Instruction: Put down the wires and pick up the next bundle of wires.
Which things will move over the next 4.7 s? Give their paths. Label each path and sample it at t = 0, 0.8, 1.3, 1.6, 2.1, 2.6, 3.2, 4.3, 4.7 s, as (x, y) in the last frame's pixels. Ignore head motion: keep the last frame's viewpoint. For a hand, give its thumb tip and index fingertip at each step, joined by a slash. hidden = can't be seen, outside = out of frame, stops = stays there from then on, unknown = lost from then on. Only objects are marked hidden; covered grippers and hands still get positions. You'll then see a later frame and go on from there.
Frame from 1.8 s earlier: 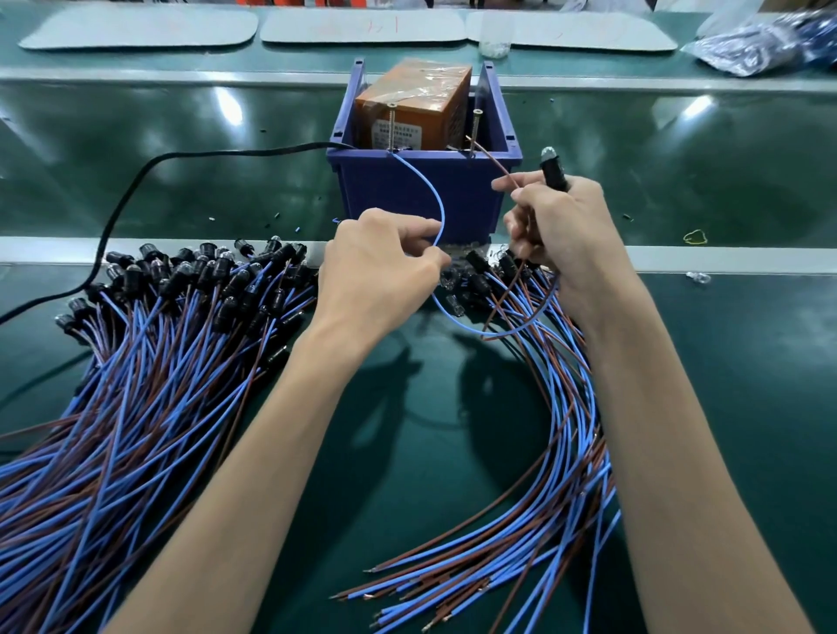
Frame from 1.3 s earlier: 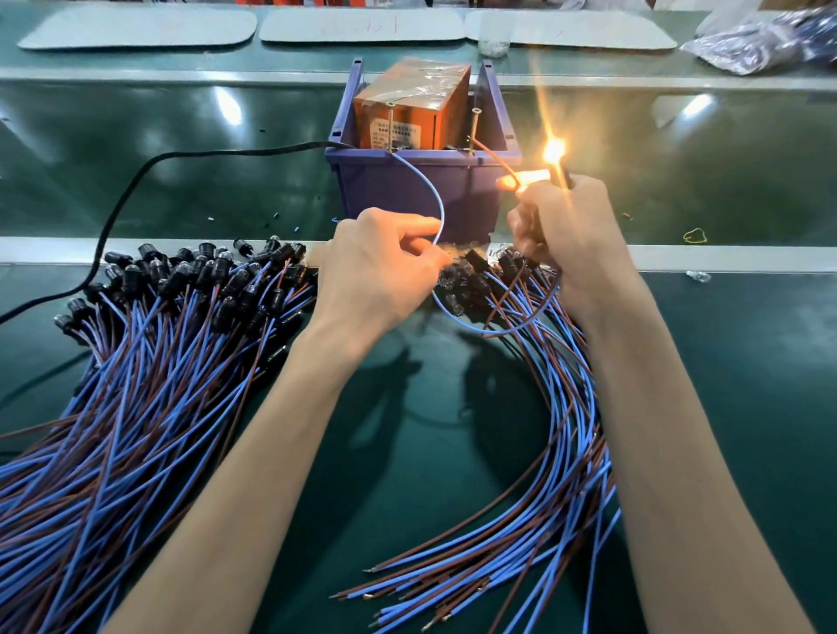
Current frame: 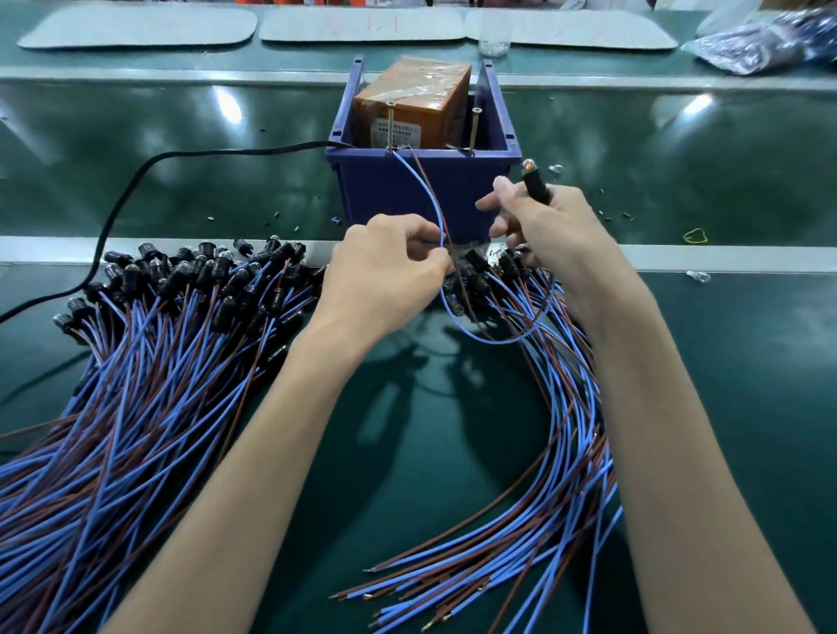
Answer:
small bulb in black socket with blue and brown wires: (535, 184) (607, 138) (618, 138) (624, 144) (515, 188) (504, 223) (478, 250) (472, 255) (472, 255)
left hand: (447, 255)/(458, 248) (493, 329)/(507, 306) (446, 304)/(473, 308) (455, 289)/(475, 291) (498, 417)/(474, 418) (481, 436)/(470, 453) (548, 461)/(521, 480) (337, 309)/(330, 277) (322, 298)/(337, 269)
right hand: (497, 174)/(476, 205) (571, 107)/(526, 163) (577, 158)/(590, 164) (588, 172)/(580, 165) (493, 206)/(475, 217) (481, 239)/(481, 245) (479, 275)/(482, 255) (479, 261)/(483, 261) (477, 260)/(478, 259)

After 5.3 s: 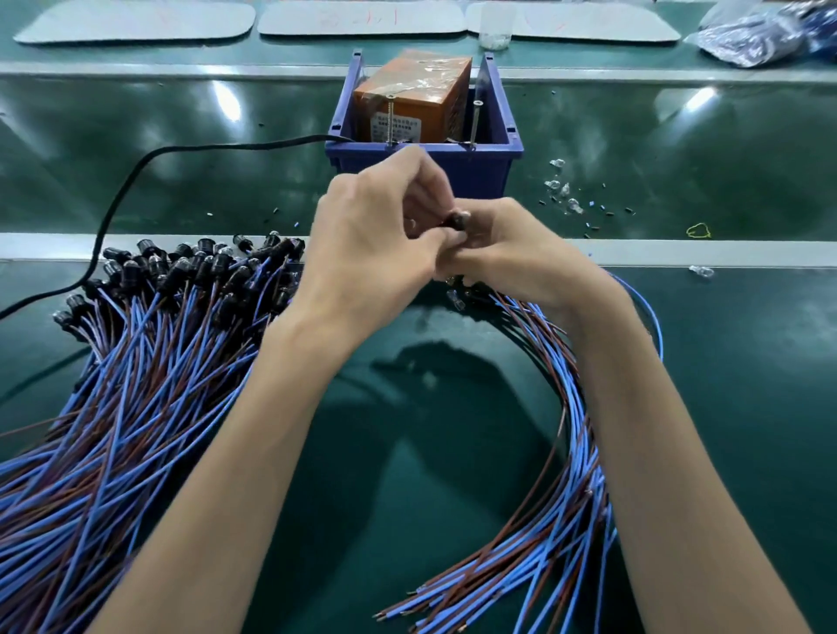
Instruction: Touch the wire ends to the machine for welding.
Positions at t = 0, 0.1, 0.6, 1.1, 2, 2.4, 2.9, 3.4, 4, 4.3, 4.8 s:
small bulb in black socket with blue and brown wires: (455, 221) (467, 210) (522, 172) (626, 124) (571, 144) (520, 161) (531, 161) (551, 149) (618, 138) stops
left hand: (454, 234)/(447, 210) (467, 221)/(459, 201) (480, 217)/(459, 288) (414, 146)/(431, 196) (460, 238)/(429, 222) (463, 265)/(465, 259) (441, 230)/(433, 203) (395, 203)/(400, 161) (382, 215)/(394, 176) (381, 219)/(400, 189) (406, 220)/(418, 198)
right hand: (429, 265)/(415, 254) (439, 258)/(425, 247) (482, 178)/(484, 184) (583, 120)/(568, 131) (481, 175)/(475, 197) (462, 201)/(464, 206) (463, 193)/(478, 201) (507, 188)/(482, 179) (557, 168)/(538, 147) (558, 172)/(534, 151) (557, 175)/(534, 154)

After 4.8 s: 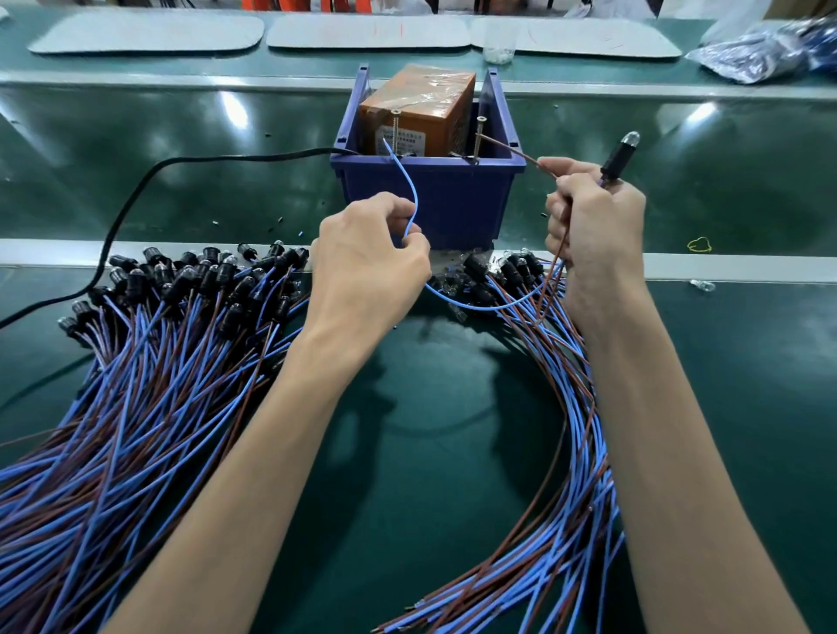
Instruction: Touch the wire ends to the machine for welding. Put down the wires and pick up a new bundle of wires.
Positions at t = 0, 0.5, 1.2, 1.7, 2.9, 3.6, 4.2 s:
small bulb in black socket with blue and brown wires: (620, 157) (625, 158) (619, 158) (609, 159) (608, 154) (600, 149) (531, 167)
left hand: (409, 233)/(422, 211) (418, 236)/(434, 211) (409, 232)/(427, 204) (394, 214)/(404, 192) (366, 180)/(375, 167) (373, 196)/(384, 170) (419, 280)/(423, 288)
right hand: (559, 190)/(537, 169) (565, 190)/(543, 168) (560, 190)/(540, 168) (552, 192)/(528, 173) (543, 194)/(520, 182) (539, 196)/(509, 190) (498, 200)/(466, 208)

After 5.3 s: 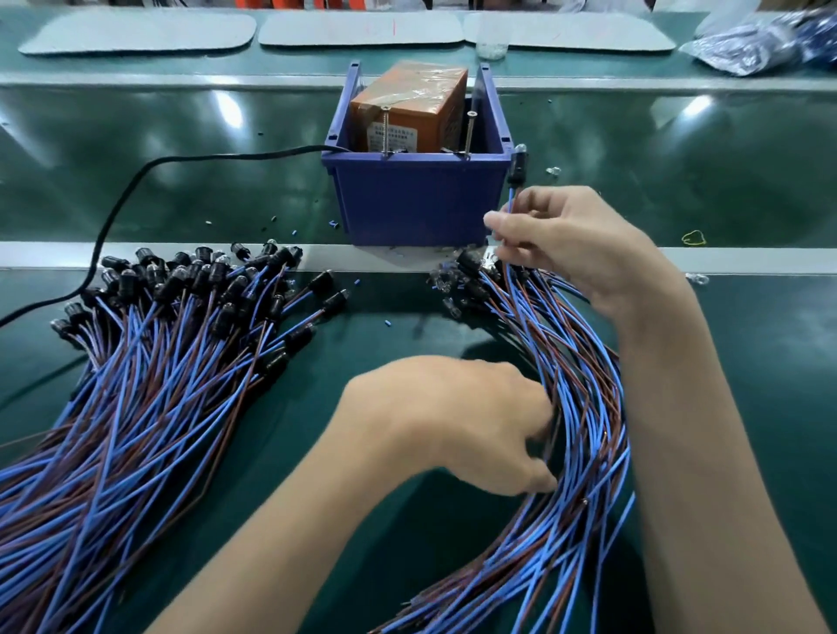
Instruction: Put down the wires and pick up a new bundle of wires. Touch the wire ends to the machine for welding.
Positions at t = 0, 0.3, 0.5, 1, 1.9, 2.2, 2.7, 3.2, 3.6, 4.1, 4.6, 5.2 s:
small bulb in black socket with blue and brown wires: (518, 167) (489, 219) (477, 256) hidden hidden hidden hidden hidden hidden hidden hidden hidden
small bulb in black socket with blue and brown wires: (335, 302) (335, 302) (341, 298) (355, 288) (520, 137) (607, 101) (639, 108) (547, 116) (496, 142) (596, 122) (567, 149) (563, 155)
left hand: (556, 468)/(522, 436) (485, 389)/(454, 373) (376, 296)/(345, 290) (348, 294)/(338, 294) (485, 204)/(471, 286) (449, 154)/(457, 238) (357, 123)/(398, 139) (439, 183)/(449, 221) (465, 232)/(453, 255) (399, 182)/(364, 132) (374, 230)/(378, 186) (377, 256)/(366, 173)
right hand: (482, 217)/(497, 227) (469, 273)/(490, 263) (475, 275)/(496, 264) (428, 258)/(447, 265) (475, 163)/(474, 171) (578, 103)/(562, 138) (610, 118)/(589, 135) (480, 142)/(461, 167) (440, 195)/(445, 207) (522, 163)/(524, 139) (512, 190)/(494, 174) (535, 152)/(490, 185)

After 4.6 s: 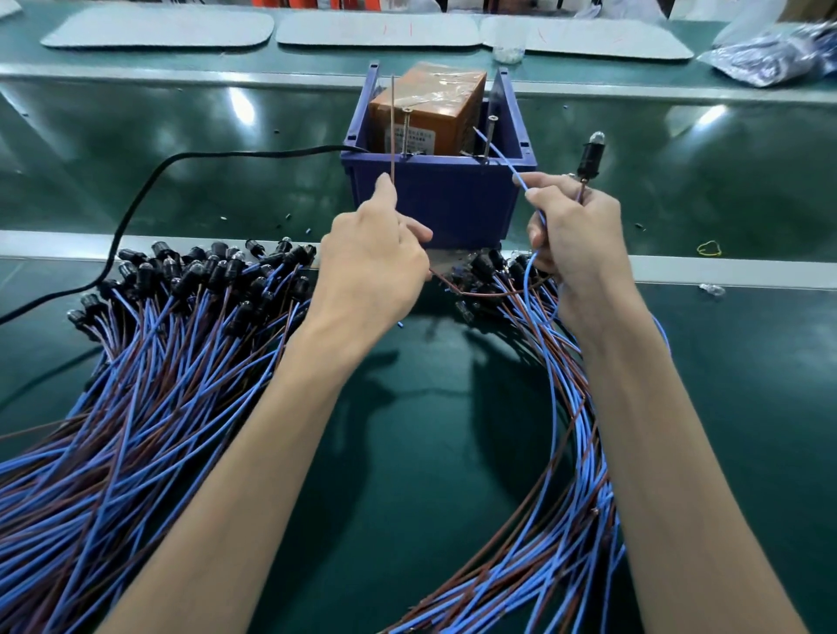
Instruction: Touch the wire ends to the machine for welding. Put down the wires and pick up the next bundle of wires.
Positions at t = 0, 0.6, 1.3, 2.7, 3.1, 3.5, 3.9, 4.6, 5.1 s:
small bulb in black socket with blue and brown wires: (591, 157) (587, 162) (581, 167) (594, 165) (607, 166) (625, 167) (622, 167) (555, 174) (584, 144)
left hand: (392, 232)/(396, 188) (393, 258)/(384, 175) (398, 252)/(407, 179) (421, 257)/(440, 185) (428, 258)/(441, 182) (426, 257)/(441, 184) (425, 253)/(438, 180) (455, 228)/(401, 151) (412, 262)/(401, 278)
right hand: (531, 196)/(513, 180) (556, 158)/(509, 190) (519, 202)/(500, 213) (526, 200)/(512, 216) (538, 198)/(524, 221) (549, 194)/(536, 197) (547, 193)/(547, 177) (513, 159)/(477, 242) (526, 191)/(522, 199)

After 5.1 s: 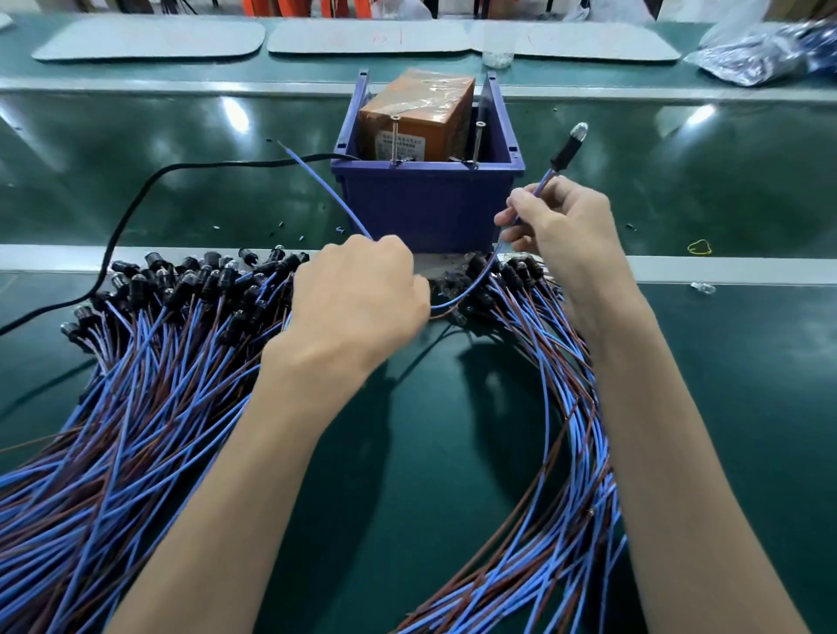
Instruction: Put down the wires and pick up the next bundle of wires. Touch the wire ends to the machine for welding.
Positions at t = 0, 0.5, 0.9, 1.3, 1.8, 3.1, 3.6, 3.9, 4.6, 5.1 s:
small bulb in black socket with blue and brown wires: (570, 148) (488, 204) (475, 238) (480, 246) (479, 250) (478, 272) hidden hidden hidden hidden
small bulb in black socket with blue and brown wires: hidden (293, 295) (293, 295) (293, 295) (293, 295) (298, 301) (429, 241) (472, 233) (586, 115) (623, 135)
left hand: (403, 268)/(393, 283) (594, 515)/(539, 480) (635, 523)/(618, 438) (557, 437)/(512, 441) (569, 486)/(553, 485) (316, 326)/(295, 290) (437, 264)/(428, 241) (455, 258)/(458, 201) (447, 197)/(490, 230) (378, 193)/(412, 181)
right hand: (515, 195)/(511, 203) (491, 229)/(496, 239) (491, 269)/(493, 273) (494, 272)/(500, 273) (494, 275)/(497, 271) (503, 279)/(510, 273) (437, 266)/(439, 274) (455, 250)/(444, 259) (572, 114)/(538, 142) (584, 129)/(568, 158)

